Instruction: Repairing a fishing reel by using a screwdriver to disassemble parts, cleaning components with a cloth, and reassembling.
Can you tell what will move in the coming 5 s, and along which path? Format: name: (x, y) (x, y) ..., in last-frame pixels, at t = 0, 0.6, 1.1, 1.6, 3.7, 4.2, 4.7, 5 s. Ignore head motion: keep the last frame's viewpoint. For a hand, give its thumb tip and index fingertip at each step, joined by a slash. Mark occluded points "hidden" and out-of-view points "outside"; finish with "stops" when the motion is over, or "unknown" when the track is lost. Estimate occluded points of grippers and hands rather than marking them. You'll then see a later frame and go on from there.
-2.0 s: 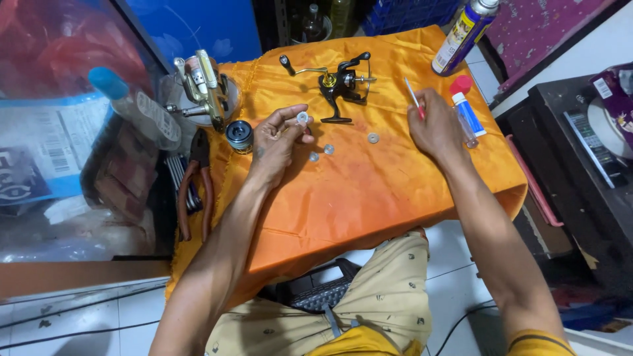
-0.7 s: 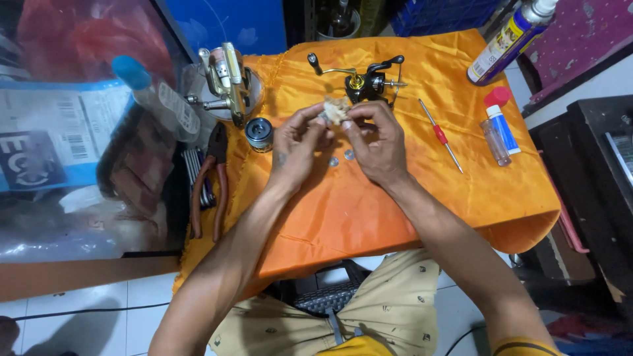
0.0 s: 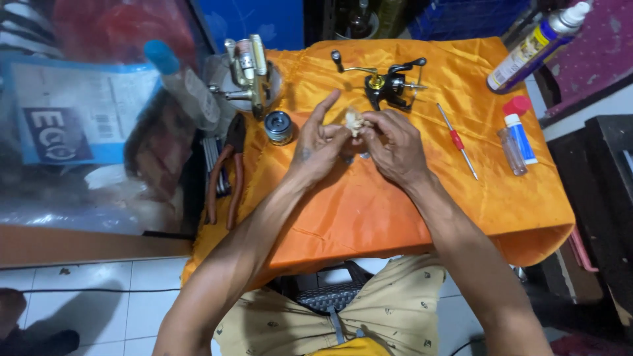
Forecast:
crumpled stained tissue wad: (354, 122) (359, 117) (378, 206) (320, 275) hidden hidden hidden hidden
left hand: (350, 132)/(338, 92) (352, 125)/(346, 94) (352, 119)/(347, 99) (353, 123)/(352, 107) (347, 130)/(350, 121) (345, 115)/(346, 104) (343, 118)/(336, 90) (350, 130)/(333, 89)
right hand: (362, 125)/(359, 114) (363, 124)/(358, 112) (376, 211)/(373, 194) (315, 278)/(318, 270) unknown

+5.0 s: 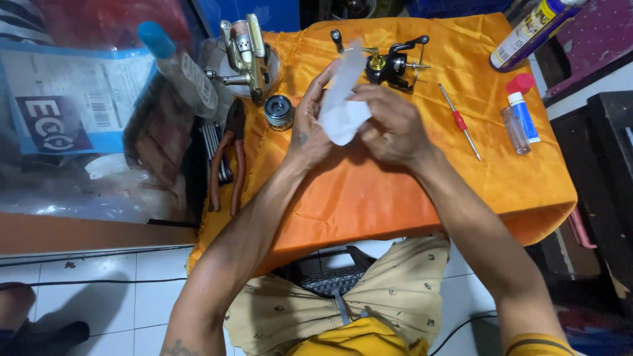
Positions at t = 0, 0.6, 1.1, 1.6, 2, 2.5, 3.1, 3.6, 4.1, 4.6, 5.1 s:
clean white tissue: (343, 102) (345, 88) (352, 98) (350, 86) (356, 100) (371, 90) (368, 106) (362, 121) (366, 117) (357, 111) (363, 116)
left hand: (357, 111)/(339, 69) (348, 100)/(350, 113) (345, 98)/(340, 77) (342, 97)/(322, 61) (330, 94)/(309, 57) (371, 119)/(350, 74) (368, 114)/(359, 97) (360, 106)/(355, 99) (346, 102)/(348, 101) (356, 112)/(360, 109) (352, 110)/(352, 115)
right hand: (357, 122)/(354, 113) (362, 113)/(357, 105) (363, 113)/(364, 112) (362, 113)/(370, 96) (370, 103)/(372, 90) (374, 94)/(384, 69) (376, 96)/(372, 93) (366, 109)/(366, 96) (383, 98)/(382, 89) (368, 106)/(377, 101) (381, 97)/(376, 87)

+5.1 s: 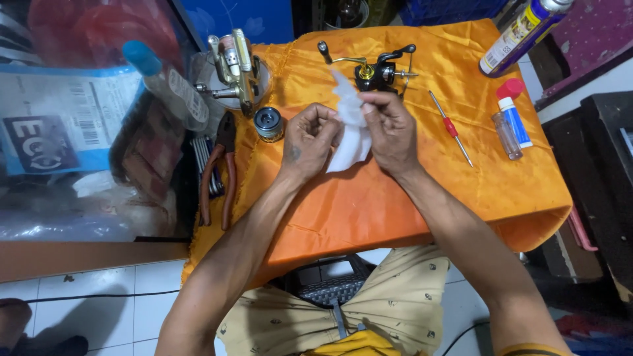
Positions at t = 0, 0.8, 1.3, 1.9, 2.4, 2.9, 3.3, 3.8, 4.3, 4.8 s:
clean white tissue: (350, 124) (354, 142) (368, 127) (360, 146) (350, 147) (352, 138) (355, 126) (354, 136) (357, 130) (349, 142)
left hand: (339, 119)/(339, 123) (331, 116)/(335, 126) (322, 103)/(323, 92) (348, 125)/(341, 111) (345, 123)/(343, 116) (344, 114)/(337, 114) (331, 105)/(339, 110) (342, 114)/(343, 114) (338, 110)/(338, 111) (345, 118)/(342, 118)
right hand: (368, 104)/(361, 94) (348, 122)/(347, 111) (375, 102)/(372, 94) (357, 112)/(352, 106) (359, 117)/(352, 99) (364, 108)/(361, 95) (372, 102)/(373, 91) (361, 112)/(360, 109) (367, 107)/(369, 102) (352, 122)/(351, 102)

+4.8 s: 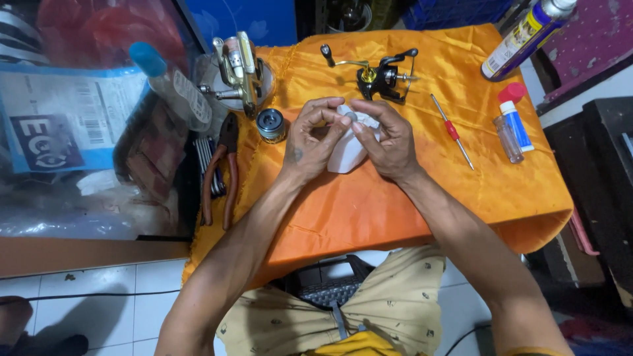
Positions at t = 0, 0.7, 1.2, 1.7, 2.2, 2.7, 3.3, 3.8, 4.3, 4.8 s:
small metal washer: (345, 112) hidden hidden (361, 117) (352, 118) hidden hidden (356, 114) (349, 120) (353, 114)
clean white tissue: (351, 145) (352, 139) (350, 137) (343, 127) (336, 131) (344, 130) (341, 130) stops
left hand: (347, 121)/(344, 121) (362, 142)/(358, 94) (349, 125)/(358, 120) (352, 129)/(355, 113) (350, 118)/(352, 124) (348, 117)/(353, 130) (352, 120)/(350, 133) (344, 114)/(351, 135) (350, 122)/(352, 129) (344, 118)/(351, 122)
right hand: (354, 125)/(353, 106) (355, 122)/(358, 112) (353, 127)/(349, 117) (366, 114)/(362, 111) (353, 125)/(350, 108) (360, 117)/(358, 108) (353, 126)/(349, 108) stops

